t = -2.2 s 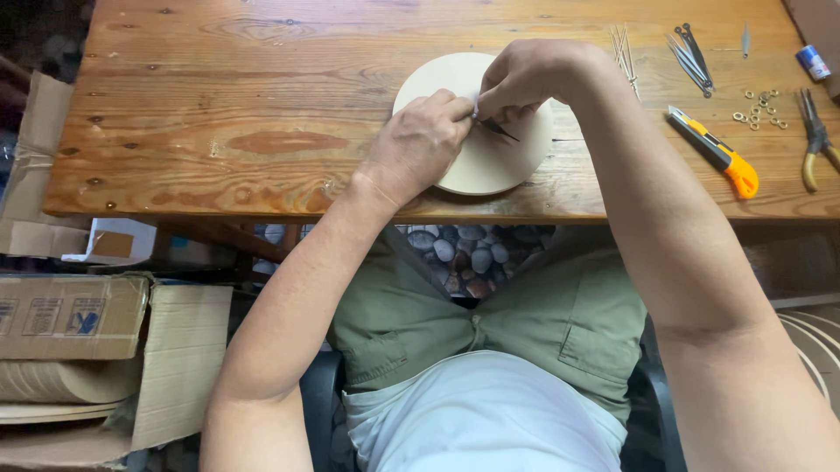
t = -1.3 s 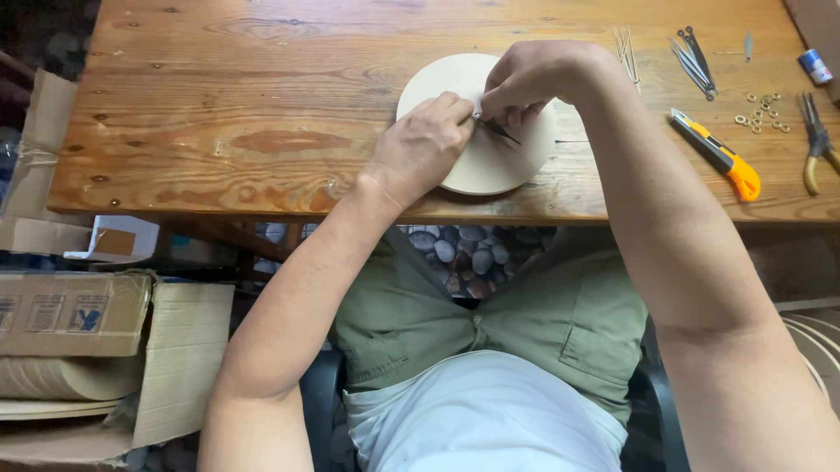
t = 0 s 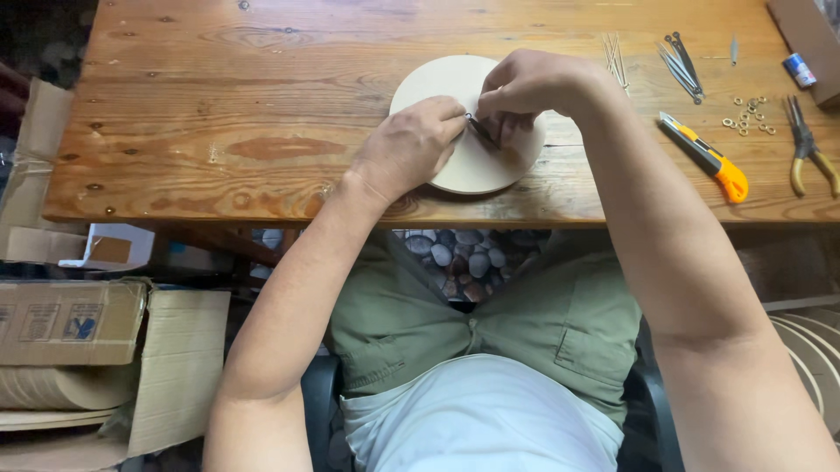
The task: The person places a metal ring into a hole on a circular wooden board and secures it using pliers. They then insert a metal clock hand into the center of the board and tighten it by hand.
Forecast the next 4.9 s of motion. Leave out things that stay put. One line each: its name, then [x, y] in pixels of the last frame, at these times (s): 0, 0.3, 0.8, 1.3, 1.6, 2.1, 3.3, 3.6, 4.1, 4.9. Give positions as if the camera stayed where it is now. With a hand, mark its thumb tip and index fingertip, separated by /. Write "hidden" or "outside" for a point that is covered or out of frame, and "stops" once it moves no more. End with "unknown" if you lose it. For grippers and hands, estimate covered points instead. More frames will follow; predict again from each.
black pointed clock hand: [482, 131] [481, 130] [476, 137] [472, 140] [465, 141] hidden [447, 121] stops
left hand: [455, 128]/[452, 139] [453, 133]/[461, 128] [449, 124]/[453, 121] [461, 120]/[453, 117] [455, 123]/[455, 116] [460, 120]/[457, 124] [465, 118]/[460, 122] stops
right hand: [483, 113]/[491, 125] [477, 110]/[484, 119] [473, 117]/[470, 116] [467, 116]/[473, 115] [470, 115]/[472, 115] [469, 113]/[475, 118] [486, 107]/[485, 117] stops

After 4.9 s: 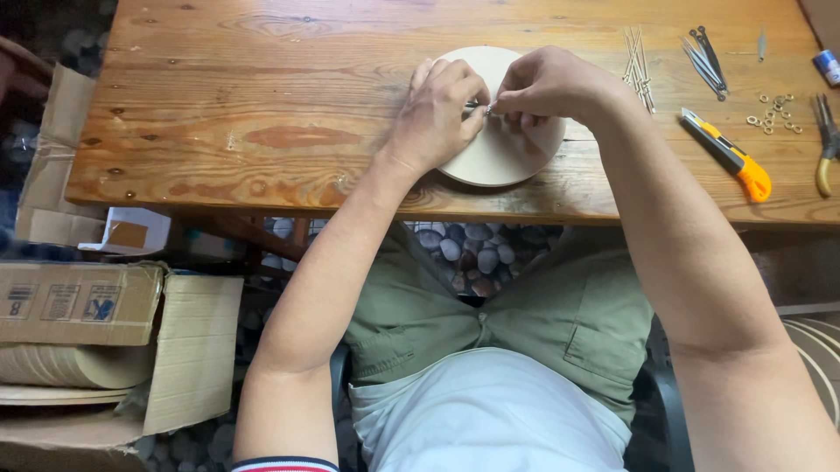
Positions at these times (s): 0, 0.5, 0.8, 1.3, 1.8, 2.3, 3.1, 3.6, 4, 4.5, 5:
left hand: [484, 110]/[482, 109] [486, 112]/[483, 110] [485, 112]/[482, 110] [485, 111]/[483, 110] [481, 100]/[480, 110] [490, 103]/[469, 104] [493, 109]/[470, 103] [487, 110]/[467, 97] [489, 109]/[466, 101] [486, 111]/[474, 109] [486, 111]/[472, 107]

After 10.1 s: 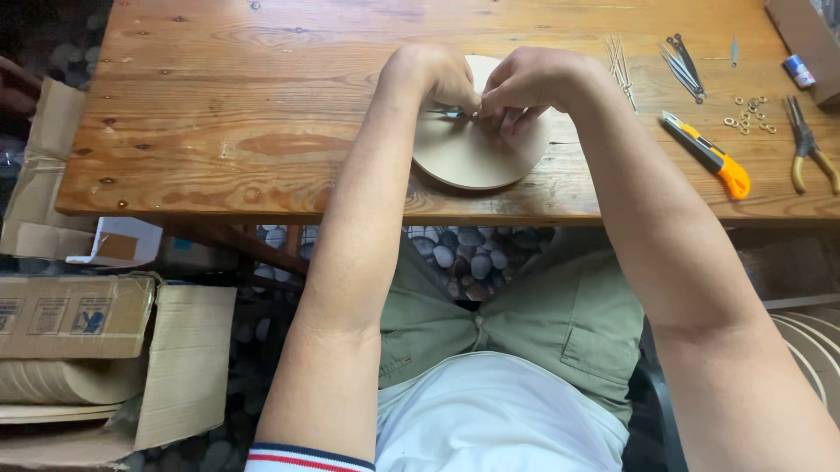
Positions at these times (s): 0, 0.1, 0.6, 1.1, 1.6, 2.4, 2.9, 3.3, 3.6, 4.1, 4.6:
black pointed clock hand: [451, 113] [451, 113] [449, 114] [450, 114] [450, 113] [450, 113] [450, 111] [451, 114] [457, 117] [471, 133] [483, 119]
left hand: [476, 111]/[463, 110] [475, 111]/[463, 111] [476, 114]/[459, 110] [477, 117]/[461, 112] [476, 117]/[461, 112] [471, 112]/[462, 113] [470, 109]/[458, 111] [460, 109]/[461, 107] [466, 134]/[467, 112] [474, 150]/[469, 125] [442, 130]/[445, 121]
right hand: [486, 113]/[485, 118] [484, 114]/[486, 121] [484, 116]/[486, 119] [479, 119]/[486, 120] [480, 118]/[485, 122] [483, 114]/[485, 120] [486, 112]/[485, 118] [524, 114]/[522, 108] [497, 133]/[492, 116] [517, 144]/[552, 98] [543, 108]/[532, 93]

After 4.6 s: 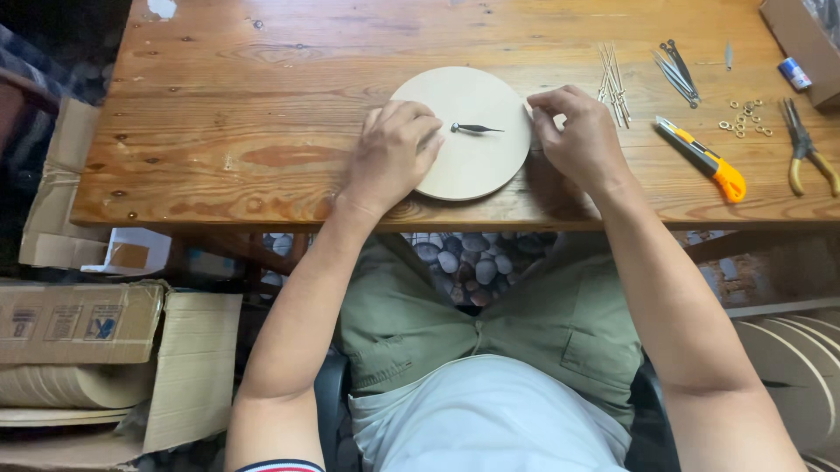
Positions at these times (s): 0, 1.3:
right hand: [537, 116]/[525, 102] [482, 146]/[469, 133]

